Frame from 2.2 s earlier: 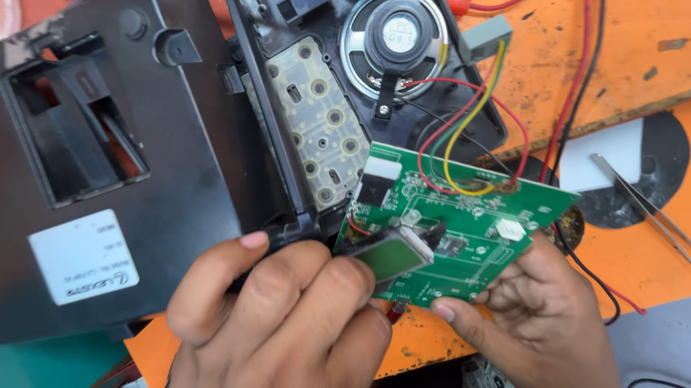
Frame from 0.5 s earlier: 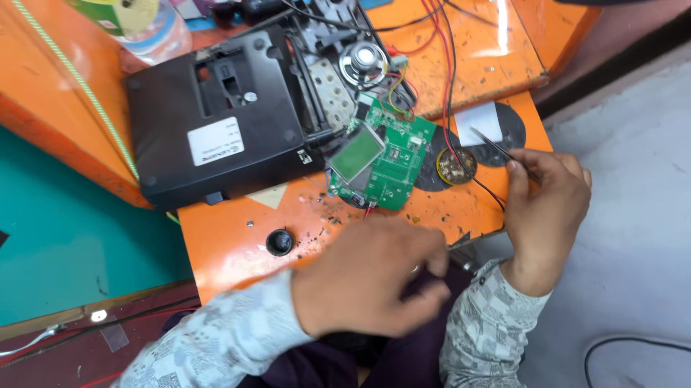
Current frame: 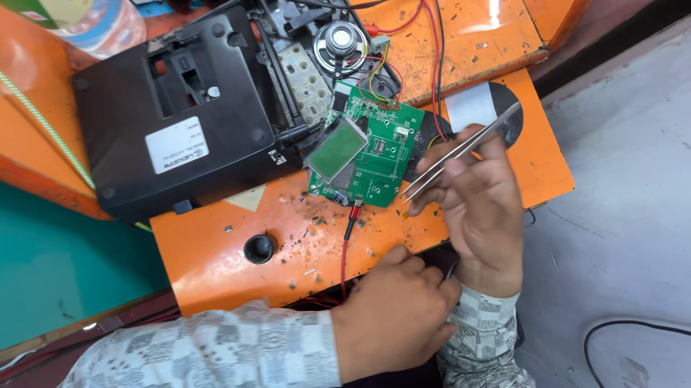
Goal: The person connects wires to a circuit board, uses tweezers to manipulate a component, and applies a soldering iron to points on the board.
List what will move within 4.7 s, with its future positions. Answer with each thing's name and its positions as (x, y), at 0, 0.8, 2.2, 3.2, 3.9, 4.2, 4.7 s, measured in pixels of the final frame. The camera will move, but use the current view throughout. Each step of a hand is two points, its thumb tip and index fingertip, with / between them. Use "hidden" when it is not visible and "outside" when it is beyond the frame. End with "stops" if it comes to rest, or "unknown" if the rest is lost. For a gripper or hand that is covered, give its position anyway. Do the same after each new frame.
metal tweezers: (462, 152) (419, 155) (423, 159) (419, 156) (423, 158) (423, 157) (436, 176)
left hand: (449, 333)/(435, 299) (424, 325)/(395, 283) (424, 326)/(394, 283) (422, 327)/(397, 281) (421, 325)/(396, 280) (424, 323)/(399, 281) outside
right hand: (458, 162)/(464, 134) (385, 187)/(396, 164) (388, 191)/(403, 171) (385, 190)/(399, 168) (387, 189)/(400, 171) (387, 188)/(401, 170) (393, 187)/(410, 175)

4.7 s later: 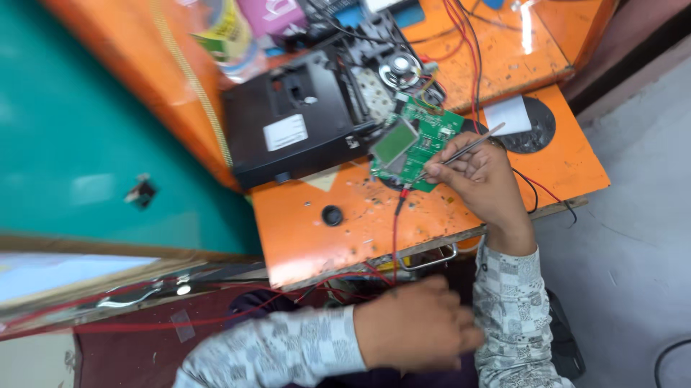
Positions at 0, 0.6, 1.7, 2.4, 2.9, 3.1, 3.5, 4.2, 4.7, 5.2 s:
green circuit board with LCD screen: (415, 142) (415, 142) (415, 142) (415, 142) (414, 145) (419, 147) (417, 148) (425, 155) (399, 204) (405, 250)
metal tweezers: (464, 149) (471, 151) (453, 158) (524, 136) (556, 146) stops
red multi-connector charging cable: (395, 232) (395, 232) (395, 232) (393, 190) (391, 182) (392, 185) (390, 188) (392, 190) (300, 381) outside
left hand: (455, 358)/(457, 340) (223, 381)/(201, 375) outside (403, 226)/(392, 217) (405, 215)/(398, 204) (414, 213)/(401, 209) (415, 212)/(404, 214) (414, 211)/(404, 206) outside outside
right hand: (433, 167)/(446, 158) (435, 176)/(446, 166) (423, 181)/(435, 169) (509, 157)/(532, 144) (428, 182)/(434, 165) (427, 184)/(425, 174) (428, 183)/(426, 174) (430, 178)/(427, 170) (418, 200)/(437, 178) (325, 333)/(338, 324)

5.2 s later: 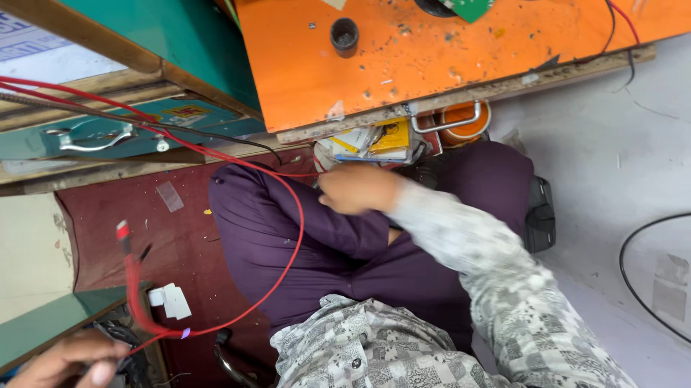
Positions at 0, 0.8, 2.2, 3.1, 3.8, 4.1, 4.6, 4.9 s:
green circuit board with LCD screen: (470, 6) (470, 6) (470, 6) outside outside outside stops
red multi-connector charging cable: (178, 333) (312, 248) (376, 211) (454, 93) (441, 44) stops
left hand: (107, 359)/(108, 348) (312, 267)/(305, 255) (384, 152)/(393, 110) outside outside outside outside outside
right hand: (329, 203)/(341, 197) (352, 208)/(356, 202) (376, 162)/(365, 155) (492, 17)/(466, 24) (451, 14)/(447, 28) stops

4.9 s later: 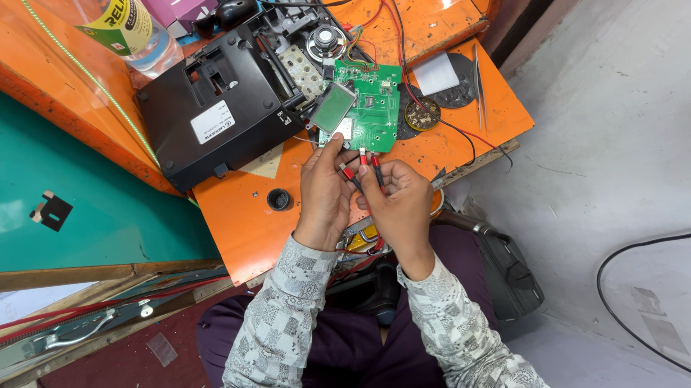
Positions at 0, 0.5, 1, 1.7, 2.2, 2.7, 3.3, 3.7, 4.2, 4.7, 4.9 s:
green circuit board with LCD screen: (360, 106) (354, 104) (354, 105) (356, 115) (355, 116) (352, 117) (353, 113) (348, 108) (339, 90) (352, 106) (351, 105)
metal tweezers: (478, 86) (478, 86) (478, 86) (478, 86) (478, 86) (478, 86) (482, 81) (502, 93) (435, 149) (432, 144) (428, 144)
red multi-connector charging cable: (366, 175) (367, 174) (369, 173) (367, 221) (366, 223) (362, 223) (366, 228) (362, 227) (361, 212) (370, 220) (369, 220)
left hand: (336, 135)/(352, 139) (337, 137)/(355, 144) (337, 139)/(351, 149) (341, 145)/(356, 152) (345, 148)/(354, 157) (358, 164)/(354, 153) (359, 164)/(354, 154) (356, 168)/(352, 148) (355, 167)/(347, 141) (362, 182)/(346, 159) (362, 182)/(346, 157)
right hand: (362, 168)/(363, 174) (361, 165)/(364, 170) (362, 165)/(364, 170) (381, 153)/(395, 134) (381, 155)/(393, 136) (381, 157)/(392, 137) (465, 91)/(484, 86) (481, 96)/(486, 87) (397, 143)/(409, 130) stops

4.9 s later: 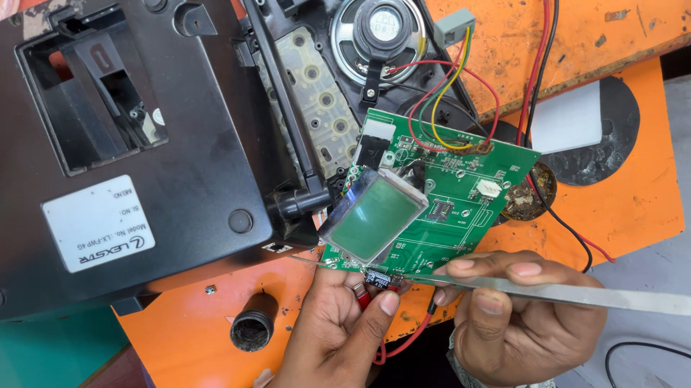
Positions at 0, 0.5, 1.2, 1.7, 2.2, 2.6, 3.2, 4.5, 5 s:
green circuit board with LCD screen: (430, 196) (433, 201) (422, 197) (410, 196) (411, 189) stops
metal tweezers: (545, 291) (543, 307) (584, 301) (594, 190) (614, 144) (620, 181) stops
red multi-connector charging cable: (389, 348) (393, 351) (389, 351) (361, 318) (375, 271) stops
left hand: (395, 299)/(375, 224) (396, 299)/(380, 229) (396, 301)/(384, 228) (390, 362)/(369, 264) outside (176, 362)/(167, 351) outside/(189, 387) outside outside
right hand: (496, 288)/(530, 264) (495, 297)/(534, 276) (564, 308)/(590, 270) (584, 259)/(627, 233) (650, 241)/(683, 225) outside outside unknown

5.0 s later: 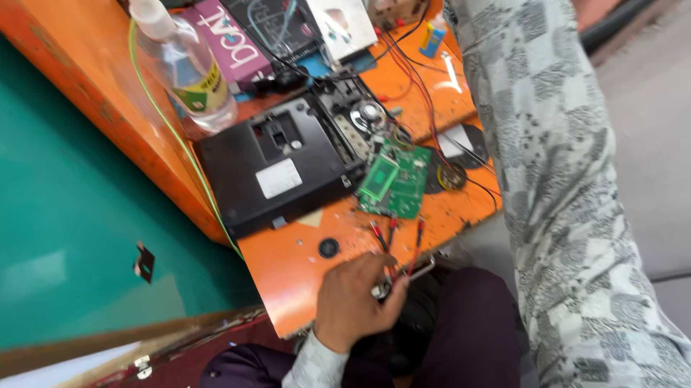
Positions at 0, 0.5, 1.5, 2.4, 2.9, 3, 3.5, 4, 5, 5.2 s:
small black round container: (328, 248) (328, 248) (426, 192) (421, 197) (424, 197) (422, 192) (412, 188) (404, 265) (415, 288) (415, 285)
yellow-handled soldering iron: hidden hidden (556, 249) (500, 241) (505, 235) (535, 230) (532, 207) (493, 225) (487, 237) (485, 235)
left hand: (406, 280)/(393, 267) (352, 294)/(322, 281) (426, 196)/(445, 166) (426, 193)/(446, 171) (426, 197)/(447, 169) (427, 192)/(444, 164) (429, 196)/(436, 159) (409, 268)/(406, 235) (398, 285)/(391, 275) (399, 283)/(391, 273)

